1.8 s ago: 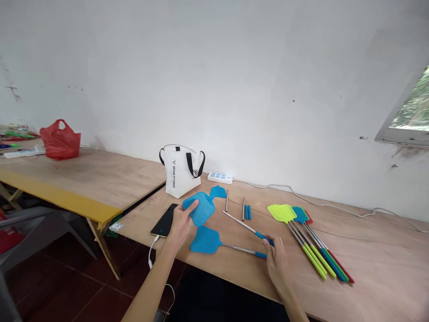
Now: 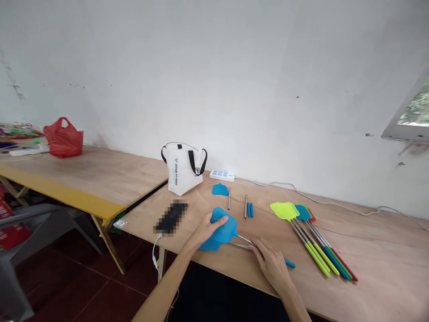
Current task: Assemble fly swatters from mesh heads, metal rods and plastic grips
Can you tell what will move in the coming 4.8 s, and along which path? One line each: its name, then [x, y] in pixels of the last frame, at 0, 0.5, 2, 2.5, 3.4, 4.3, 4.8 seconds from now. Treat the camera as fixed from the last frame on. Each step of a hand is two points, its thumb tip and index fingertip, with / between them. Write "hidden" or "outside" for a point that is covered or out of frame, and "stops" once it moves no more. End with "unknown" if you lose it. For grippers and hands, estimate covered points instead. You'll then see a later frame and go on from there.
blue telescopic fly swatter: [237, 246] [237, 246] [237, 246] [237, 243] [239, 234] stops
blue telescopic fly swatter: [248, 241] [248, 247] [239, 238] [239, 233] [239, 228] [240, 225] [240, 225]
left hand: [226, 216]/[221, 220] [232, 224]/[226, 227] [234, 234]/[232, 238] [228, 228]/[229, 232] [228, 230]/[229, 232] [204, 215]/[204, 214] [209, 217]/[209, 215]
right hand: [253, 246]/[249, 244] [251, 250]/[245, 249] [253, 245]/[250, 243] [271, 241]/[265, 236] [271, 250]/[255, 234] [271, 244]/[269, 239] [272, 242]/[276, 243]

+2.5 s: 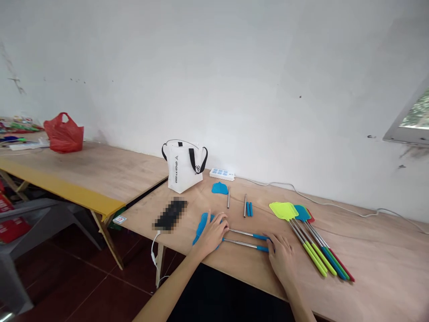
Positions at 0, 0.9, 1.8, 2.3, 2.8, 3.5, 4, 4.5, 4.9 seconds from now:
blue telescopic fly swatter: [236, 242] [238, 233] stops
left hand: [228, 227]/[229, 231] [227, 229]/[229, 231] [204, 214]/[203, 212] [209, 215]/[209, 214] stops
right hand: [270, 241]/[264, 236] [270, 250]/[254, 234] [270, 244]/[269, 239] [271, 242]/[275, 243] [270, 241]/[275, 243] [271, 242]/[275, 244] [271, 242]/[274, 239] stops

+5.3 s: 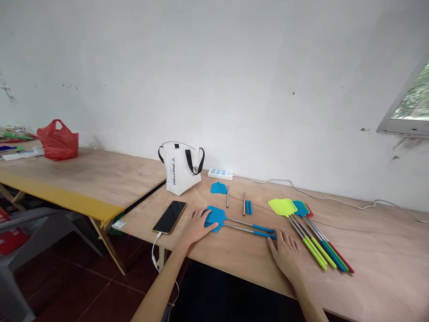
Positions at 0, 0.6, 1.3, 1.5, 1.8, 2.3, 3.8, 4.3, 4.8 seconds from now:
right hand: [271, 239]/[273, 232] [271, 239]/[273, 232] [271, 238]/[273, 232] [271, 238]/[273, 233] [271, 238]/[273, 232] [271, 239]/[273, 232] [271, 238]/[269, 238] [271, 238]/[267, 238] [270, 237]/[264, 234]

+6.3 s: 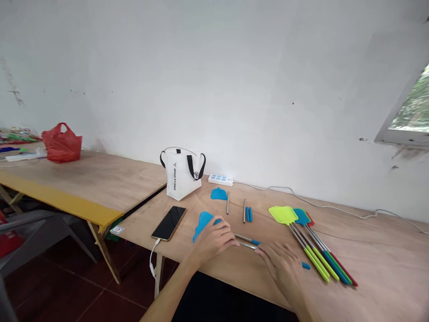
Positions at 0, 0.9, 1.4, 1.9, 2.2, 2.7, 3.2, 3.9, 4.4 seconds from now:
blue telescopic fly swatter: [249, 248] [269, 243] [271, 243] [248, 249] [244, 249] [254, 240] [247, 234] [237, 246] [236, 243]
left hand: [237, 239]/[231, 241] [224, 227]/[215, 232] [228, 229]/[225, 232] [245, 244]/[240, 250] [242, 247]/[236, 251] [225, 233]/[221, 238] [211, 221]/[205, 230] [241, 246]/[233, 249] [235, 243]/[229, 242]
right hand: [262, 250]/[259, 252] [322, 257]/[327, 262] [320, 256]/[326, 264] [260, 250]/[259, 260] [251, 253]/[252, 259] [296, 248]/[292, 246] [302, 251]/[300, 249] [250, 251]/[247, 256] [256, 249]/[256, 250]

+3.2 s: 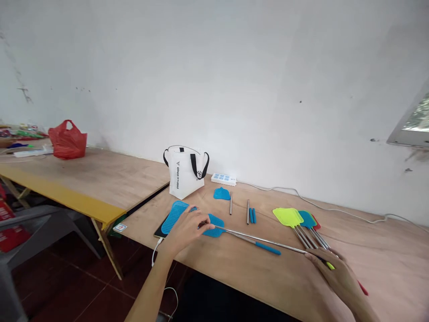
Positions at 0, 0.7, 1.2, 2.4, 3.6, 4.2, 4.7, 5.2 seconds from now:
blue telescopic fly swatter: [251, 238] [243, 251] [240, 247] stops
blue telescopic fly swatter: [243, 239] [243, 239] [243, 239] [250, 222] [245, 244] [259, 240] [257, 239] [249, 249]
left hand: [214, 222]/[208, 231] [245, 249]/[237, 252] [238, 246]/[232, 244] [234, 245]/[233, 247] [240, 238]/[236, 245] [229, 228]/[226, 234] [231, 228]/[224, 234] [247, 247]/[237, 249]
right hand: [309, 257]/[306, 254] [254, 255]/[251, 260] [260, 253]/[260, 254] [275, 245]/[276, 248] [261, 250]/[259, 252] [300, 251]/[298, 249] [298, 252]/[297, 250] [260, 250]/[259, 257]

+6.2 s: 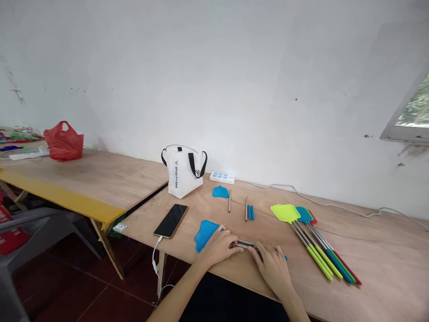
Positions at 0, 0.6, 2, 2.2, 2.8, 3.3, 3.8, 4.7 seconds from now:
blue telescopic fly swatter: [243, 247] [242, 247] [242, 249] [243, 250] [243, 251] [263, 251] [253, 249] [243, 251]
left hand: [247, 251]/[232, 250] [246, 250]/[233, 248] [245, 249]/[232, 252] [245, 251]/[233, 253] [247, 252]/[233, 254] [240, 244]/[227, 247] [244, 248]/[233, 250] [245, 253]/[234, 253]
right hand: [253, 248]/[254, 252] [252, 250]/[255, 254] [253, 252]/[254, 256] [252, 253]/[255, 255] [255, 253]/[258, 260] [302, 259]/[308, 270] [270, 252]/[273, 258] [249, 252]/[252, 255]

